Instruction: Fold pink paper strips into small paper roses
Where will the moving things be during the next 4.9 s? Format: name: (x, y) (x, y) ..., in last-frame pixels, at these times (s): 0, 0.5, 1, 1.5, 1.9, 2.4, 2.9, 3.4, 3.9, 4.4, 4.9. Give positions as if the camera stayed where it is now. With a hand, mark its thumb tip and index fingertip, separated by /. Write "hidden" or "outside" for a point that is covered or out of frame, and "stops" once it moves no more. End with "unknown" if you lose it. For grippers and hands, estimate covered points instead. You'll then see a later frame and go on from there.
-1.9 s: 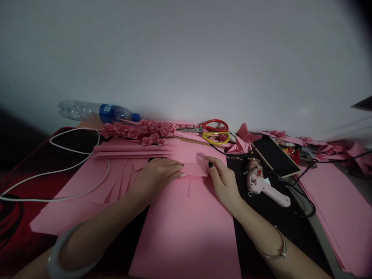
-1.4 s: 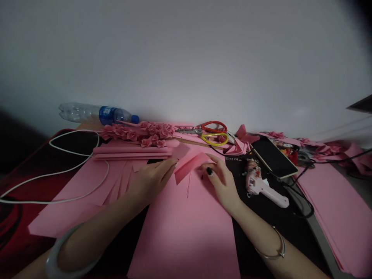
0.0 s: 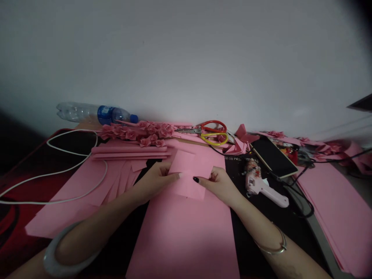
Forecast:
right hand: (196, 178)/(194, 178) (200, 175)/(195, 171) (206, 170)/(198, 170) (198, 177)/(194, 165) (199, 173)/(197, 161) (199, 174)/(197, 160) (198, 173)/(198, 162) (198, 176)/(195, 166) (199, 175)/(196, 164) stops

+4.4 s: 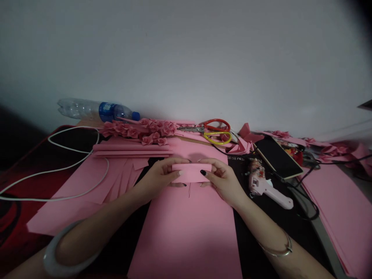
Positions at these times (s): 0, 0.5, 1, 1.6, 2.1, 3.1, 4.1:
left hand: (186, 173)/(189, 162) (186, 173)/(189, 162) (185, 174)/(189, 163) (178, 174)/(181, 160) (177, 176)/(181, 160) (185, 184)/(181, 189) (185, 185)/(182, 191)
right hand: (203, 172)/(200, 162) (203, 173)/(200, 162) (203, 173)/(200, 161) (202, 174)/(199, 164) (201, 174)/(199, 163) (198, 184)/(190, 184) (194, 181)/(190, 165)

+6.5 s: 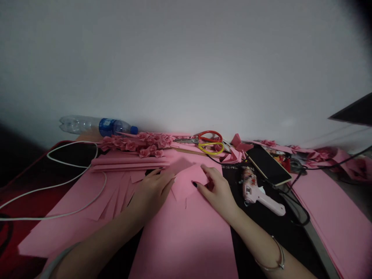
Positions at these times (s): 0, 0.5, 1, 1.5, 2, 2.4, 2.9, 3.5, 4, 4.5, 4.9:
small pink paper square: (187, 179) (191, 179) (188, 185) (193, 188) (188, 180) (191, 175) (192, 173) (191, 180) (192, 191) (190, 169) (188, 166)
left hand: (172, 180)/(173, 189) (179, 181)/(179, 184) (177, 187)/(186, 184) (174, 185)/(186, 184) (168, 175)/(177, 173) (178, 182)/(177, 195) (181, 188)/(182, 196) (180, 185)/(186, 182) (174, 190)/(188, 187) (167, 170)/(168, 168) (172, 172)/(174, 181)
right hand: (198, 182)/(199, 164) (204, 176)/(199, 170) (207, 183)/(205, 175) (216, 184)/(203, 181) (220, 175)/(213, 173) (204, 177)/(201, 170) (200, 178)/(199, 171) (205, 183)/(204, 181) (215, 186)/(203, 182) (216, 175)/(213, 170) (204, 176)/(204, 180)

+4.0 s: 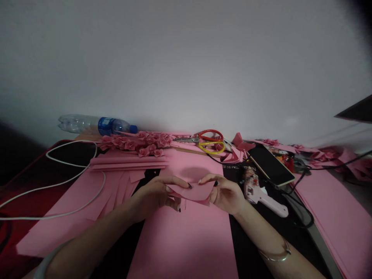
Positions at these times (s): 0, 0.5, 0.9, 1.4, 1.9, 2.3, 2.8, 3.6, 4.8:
small pink paper square: (192, 191) (190, 169) (188, 166) (185, 167) (191, 178) (199, 195) (202, 195) (192, 179) (194, 184)
left hand: (173, 191)/(187, 188) (166, 170)/(168, 168) (171, 172)/(173, 181) (173, 172)/(173, 179) (179, 180)/(176, 198) (186, 190)/(183, 206) (188, 194)/(185, 211) (182, 182)/(180, 203) (187, 183)/(184, 205)
right hand: (215, 187)/(203, 183) (216, 176)/(214, 170) (204, 176)/(204, 181) (202, 179)/(205, 187) (204, 181)/(203, 184) (207, 205)/(203, 204) (218, 187)/(203, 192) (201, 185)/(198, 194) (200, 185)/(204, 210)

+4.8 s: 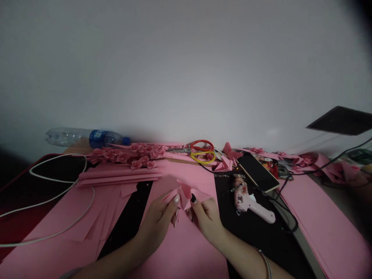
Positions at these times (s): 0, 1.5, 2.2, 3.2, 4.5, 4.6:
small pink paper square: (185, 195) (182, 195) (182, 193) (176, 190) (179, 194) (179, 194)
left hand: (178, 195)/(176, 218) (177, 200)/(176, 215) (181, 194)/(182, 198) (181, 193)/(179, 187) (180, 191)/(181, 192) (180, 191)/(181, 194)
right hand: (191, 196)/(195, 222) (185, 205)/(181, 217) (185, 200)/(185, 212) (189, 192)/(181, 184) (186, 194)/(195, 207) (186, 195)/(196, 207)

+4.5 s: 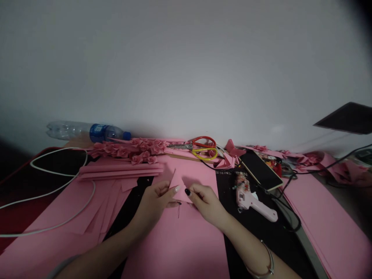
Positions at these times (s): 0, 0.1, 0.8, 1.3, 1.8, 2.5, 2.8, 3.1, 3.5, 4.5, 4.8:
small pink paper square: (180, 190) (180, 190) (186, 197) (187, 196) (187, 193) (189, 190) (189, 189) (184, 187) (181, 190) (181, 198) (181, 198)
left hand: (181, 187)/(181, 188) (181, 187)/(182, 190) (187, 198)/(184, 189) (190, 204)/(183, 186) (189, 200)/(181, 174) (186, 198)/(181, 205) (184, 196)/(177, 208) (180, 191)/(169, 205) (176, 188)/(173, 200) (181, 195)/(179, 201) (181, 195)/(179, 203)
right hand: (187, 191)/(195, 203) (187, 191)/(196, 204) (188, 189)/(197, 202) (191, 190)/(199, 204) (190, 188)/(197, 203) (188, 191)/(194, 201) (187, 190)/(195, 202) (193, 184)/(193, 200) (190, 188)/(192, 203) (185, 198)/(193, 210) (185, 198)/(192, 210)

